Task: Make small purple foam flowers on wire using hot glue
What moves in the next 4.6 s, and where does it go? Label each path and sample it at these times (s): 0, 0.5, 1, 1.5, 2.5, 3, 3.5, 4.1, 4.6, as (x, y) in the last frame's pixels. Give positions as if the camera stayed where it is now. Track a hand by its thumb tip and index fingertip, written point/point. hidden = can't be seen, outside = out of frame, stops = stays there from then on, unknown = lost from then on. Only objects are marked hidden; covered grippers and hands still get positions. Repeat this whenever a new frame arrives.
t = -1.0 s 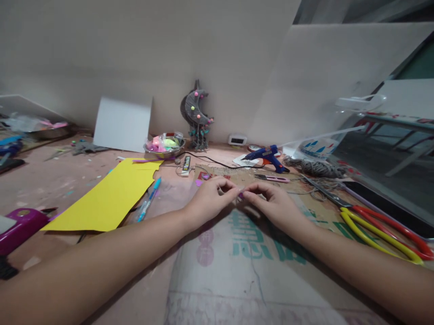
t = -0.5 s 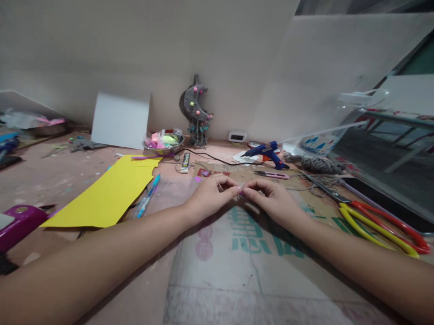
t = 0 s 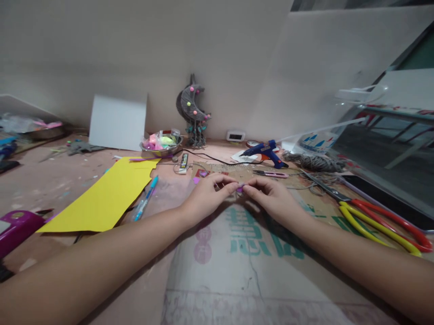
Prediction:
pink thread snips: (272, 174) (272, 174) (272, 174) (272, 174) (272, 174) (272, 174) (270, 170) (261, 185) (257, 190)
right hand: (242, 187)/(242, 192) (245, 182)/(243, 191) (244, 186)/(245, 197) (243, 186)/(244, 193) (244, 189)/(244, 194) (269, 165)/(265, 164) (274, 168)/(268, 166) (249, 191)/(255, 185) (251, 193)/(242, 188)

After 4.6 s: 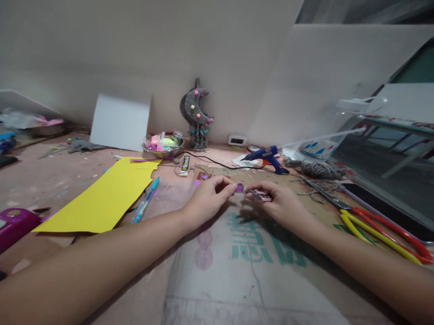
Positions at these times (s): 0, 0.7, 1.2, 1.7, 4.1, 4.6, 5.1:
pink thread snips: (261, 196) (246, 221) (280, 182) (274, 190) stops
blue hot glue gun: (267, 155) (267, 155) (267, 155) (268, 154) hidden (295, 188) (276, 149)
left hand: (238, 185)/(235, 192) (240, 179)/(235, 187) (236, 177)/(230, 185) stops
right hand: (253, 198)/(244, 192) (245, 213)/(240, 214) (273, 190)/(270, 181) (272, 164)/(272, 158) unknown

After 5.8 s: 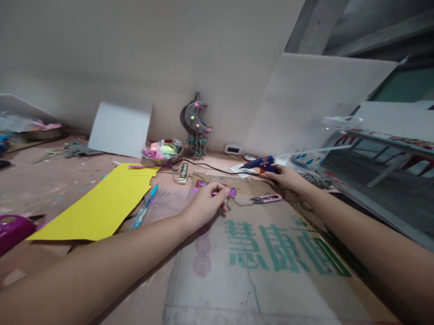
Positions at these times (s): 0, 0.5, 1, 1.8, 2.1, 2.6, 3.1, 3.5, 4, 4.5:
right hand: (264, 173)/(267, 169) (235, 203)/(243, 195) (237, 198)/(237, 201) (236, 200)/(233, 195) (240, 197)/(239, 200) (240, 196)/(240, 199) (239, 193)/(238, 197) (238, 199)/(234, 196) (239, 197)/(237, 200) (253, 185)/(249, 185)

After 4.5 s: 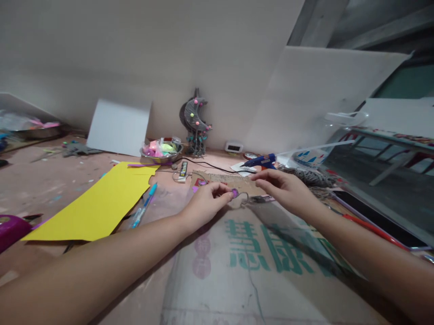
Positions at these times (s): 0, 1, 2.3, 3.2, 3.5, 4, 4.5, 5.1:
pink thread snips: (263, 199) (276, 169) (248, 202) (267, 172) (258, 190) (260, 195) stops
right hand: (255, 183)/(250, 183) (278, 177)/(275, 179) (253, 206)/(248, 203) (270, 181)/(265, 175) (262, 189)/(260, 188) (239, 198)/(236, 197) (242, 196)/(239, 202) (270, 171)/(273, 180)

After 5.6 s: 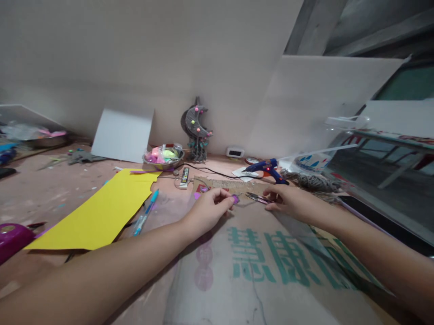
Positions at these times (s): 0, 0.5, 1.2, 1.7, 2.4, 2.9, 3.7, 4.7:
pink thread snips: (261, 200) (271, 180) (251, 203) (249, 204) (257, 198) (251, 203) (257, 201) (275, 199)
right hand: (267, 204)/(265, 199) (275, 184)/(263, 174) (257, 209)/(248, 199) (256, 210)/(249, 200) (263, 203)/(254, 195) (258, 208)/(249, 198) (261, 204)/(251, 195) (261, 195)/(256, 197)

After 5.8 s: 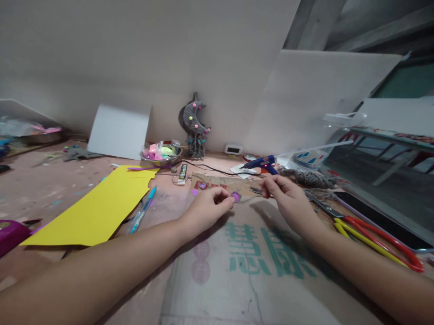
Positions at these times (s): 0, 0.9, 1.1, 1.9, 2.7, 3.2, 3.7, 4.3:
pink thread snips: (262, 191) (264, 190) (265, 190) (266, 192) (269, 191) (274, 181) (276, 178) (271, 187)
right hand: (266, 179)/(261, 187) (244, 201)/(240, 199) (242, 202)/(239, 206) (266, 194)/(258, 190) (269, 194)/(261, 191) (274, 182)/(270, 185) (274, 183)/(278, 186) (269, 181)/(270, 191)

